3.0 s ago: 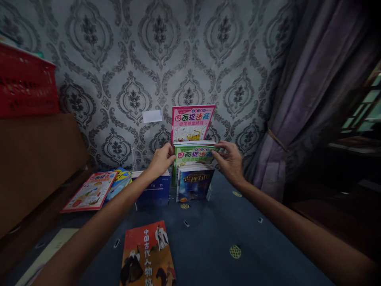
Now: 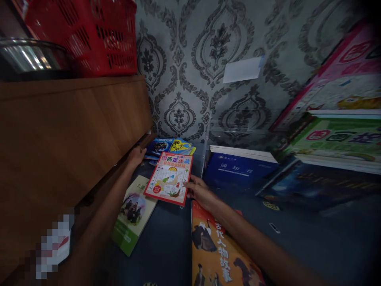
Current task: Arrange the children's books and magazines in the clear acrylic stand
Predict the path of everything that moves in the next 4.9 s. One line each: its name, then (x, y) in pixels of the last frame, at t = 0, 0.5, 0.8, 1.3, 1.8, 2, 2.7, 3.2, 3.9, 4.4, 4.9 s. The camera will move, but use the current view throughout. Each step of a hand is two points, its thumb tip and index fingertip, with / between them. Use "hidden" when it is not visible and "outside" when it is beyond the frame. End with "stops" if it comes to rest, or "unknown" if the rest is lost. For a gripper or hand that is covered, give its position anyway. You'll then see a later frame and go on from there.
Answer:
red picture puzzle book: (170, 178) (176, 183) (185, 202) (180, 192) (165, 176) (165, 176) (168, 176) (166, 172) (207, 156) outside outside
blue Earth magazine: (158, 148) (160, 147) (162, 154) (139, 201) (139, 213) (140, 215) (146, 230) stops
left hand: (149, 151)/(147, 154) (152, 147)/(150, 149) (150, 159)/(146, 156) (125, 201)/(124, 198) (136, 211)/(126, 202) (137, 210)/(126, 203) (154, 175)/(149, 170) (146, 176)/(147, 181) (174, 154)/(172, 149) (365, 32)/(338, 57) (327, 71)/(317, 86)
right hand: (180, 184)/(181, 178) (190, 186)/(189, 178) (201, 203)/(196, 192) (194, 198)/(194, 189) (171, 194)/(177, 190) (163, 207)/(169, 201) (170, 182)/(176, 181) (171, 181)/(173, 180) (239, 171)/(235, 176) unknown

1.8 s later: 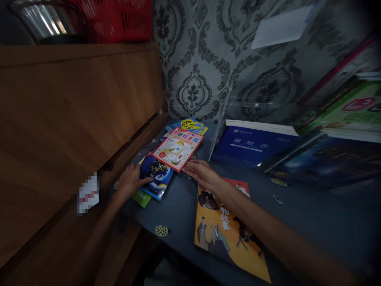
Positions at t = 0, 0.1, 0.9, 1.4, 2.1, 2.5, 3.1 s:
red picture puzzle book: (178, 149) (178, 149) (181, 150) (181, 142) (228, 117) hidden outside
blue Earth magazine: (156, 175) (157, 176) (162, 186) stops
left hand: (151, 178)/(141, 170) (152, 177)/(141, 171) (167, 149)/(162, 145) (161, 146)/(162, 152) (193, 117)/(189, 118) outside outside
right hand: (183, 165)/(188, 162) (175, 174)/(181, 170) (182, 156)/(187, 155) (183, 153)/(185, 153) (259, 134)/(252, 142) unknown

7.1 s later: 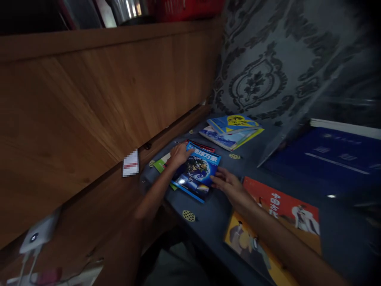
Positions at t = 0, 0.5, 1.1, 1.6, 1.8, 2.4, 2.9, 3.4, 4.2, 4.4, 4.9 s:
blue Earth magazine: (196, 171) (204, 167) (229, 165) (258, 167) (330, 177) hidden hidden outside outside outside outside
left hand: (195, 148)/(190, 149) (199, 146)/(197, 148) (211, 178)/(207, 168) (212, 161)/(214, 162) (251, 166)/(243, 156) outside/(362, 129) outside (377, 94)/(340, 105) (353, 107)/(330, 112) (372, 96)/(345, 104) (378, 93)/(319, 111)
right hand: (209, 173)/(212, 167) (216, 168)/(218, 167) (250, 166)/(241, 171) (280, 163)/(268, 173) (352, 172)/(320, 190) unknown

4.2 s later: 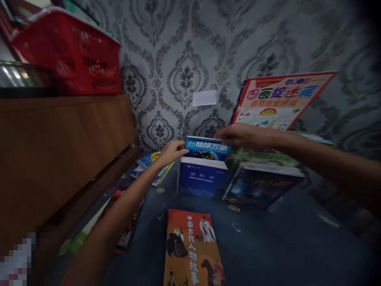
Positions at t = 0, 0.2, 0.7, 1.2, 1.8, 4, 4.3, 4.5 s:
blue Earth magazine: (206, 152) (201, 152) (201, 153) (201, 146) (205, 152) stops
blue book with yellow heart: (152, 159) (152, 159) (152, 159) (152, 159) (152, 159) (151, 162) (144, 183) (142, 197)
left hand: (187, 151)/(182, 154) (187, 147)/(184, 150) (186, 147)/(175, 155) (185, 140)/(180, 144) (184, 148)/(177, 153) (146, 165)/(140, 165) (138, 191)/(133, 195) (130, 208)/(125, 207)
right hand: (219, 142)/(212, 145) (214, 144)/(209, 147) (209, 150)/(209, 152) (209, 135)/(206, 136) (209, 146)/(209, 149) (159, 199)/(163, 196) (154, 191)/(159, 189) (149, 199)/(152, 195)

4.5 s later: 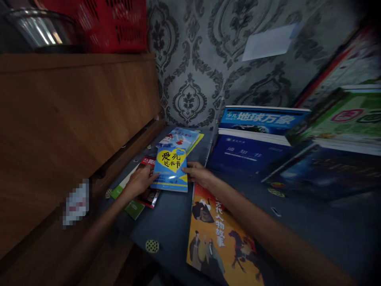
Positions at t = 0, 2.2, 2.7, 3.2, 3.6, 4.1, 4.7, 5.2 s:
blue book with yellow heart: (171, 167) (167, 163) (171, 164) (173, 165) (168, 165) (180, 164) (210, 151) (278, 17)
left hand: (160, 174)/(155, 173) (163, 156)/(160, 152) (167, 157)/(163, 150) (168, 165)/(165, 151) (160, 161)/(162, 149) (160, 150)/(161, 143) (191, 158)/(193, 140) (250, 37)/(243, 13)
right hand: (178, 169)/(181, 166) (170, 159)/(176, 155) (173, 158)/(180, 152) (177, 157)/(183, 152) (173, 169)/(180, 161) (186, 183)/(190, 171) (231, 175)/(224, 157) (297, 67)/(286, 50)

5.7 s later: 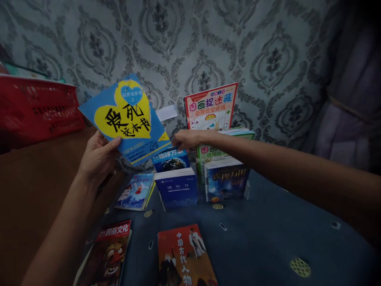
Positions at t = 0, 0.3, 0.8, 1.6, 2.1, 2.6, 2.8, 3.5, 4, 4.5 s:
blue Earth magazine: (171, 160) (171, 151) (174, 125) (172, 122) (169, 111) (163, 132) (169, 151) stops
blue book with yellow heart: (127, 123) (128, 123) (151, 131) (153, 134) (167, 139) (166, 151) (171, 162) stops
left hand: (125, 137)/(117, 122) (126, 136)/(119, 126) (141, 131)/(138, 128) (142, 129)/(133, 128) (157, 139)/(149, 134) (158, 154)/(151, 148) (161, 160)/(155, 151) (160, 163)/(157, 151) (159, 168)/(157, 162) (159, 169)/(157, 161)
right hand: (179, 152)/(180, 152) (174, 136)/(176, 137) (164, 106)/(171, 109) (159, 113)/(167, 114) (176, 132)/(178, 123) (179, 146)/(178, 142) (183, 151)/(179, 149) (186, 157)/(178, 152) (184, 171)/(179, 159) (187, 172)/(183, 159)

